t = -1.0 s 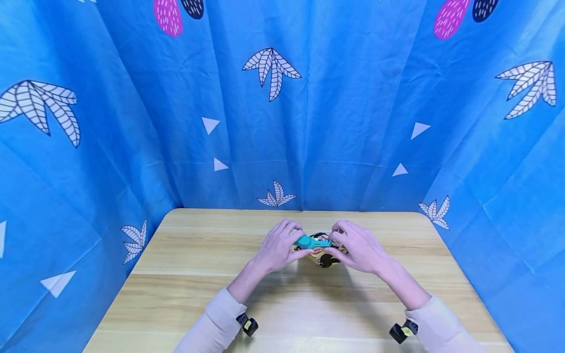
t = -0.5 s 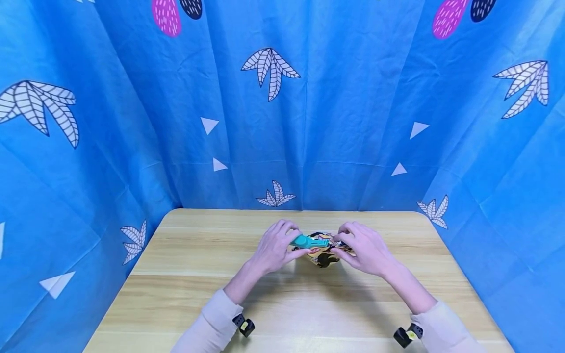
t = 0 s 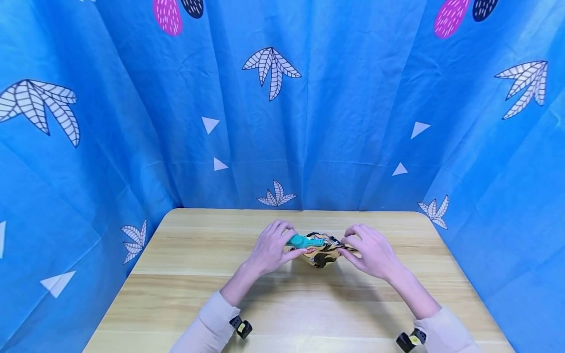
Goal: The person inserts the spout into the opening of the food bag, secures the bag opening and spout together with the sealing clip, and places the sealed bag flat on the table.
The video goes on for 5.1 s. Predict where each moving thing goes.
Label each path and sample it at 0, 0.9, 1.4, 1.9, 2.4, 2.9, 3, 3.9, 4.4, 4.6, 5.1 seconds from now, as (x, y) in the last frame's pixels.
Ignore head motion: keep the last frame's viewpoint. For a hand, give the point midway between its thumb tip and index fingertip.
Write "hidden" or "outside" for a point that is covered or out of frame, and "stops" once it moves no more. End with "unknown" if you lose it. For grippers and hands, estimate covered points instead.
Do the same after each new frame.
gold and black snack bag: (323, 253) (321, 253) (320, 252) (318, 252) (315, 255) (313, 257) stops
teal sealing clip with spout: (304, 242) (301, 241) (300, 239) (298, 234) (296, 232) stops
left hand: (298, 245) (294, 244) (292, 245) (289, 239) (288, 237) stops

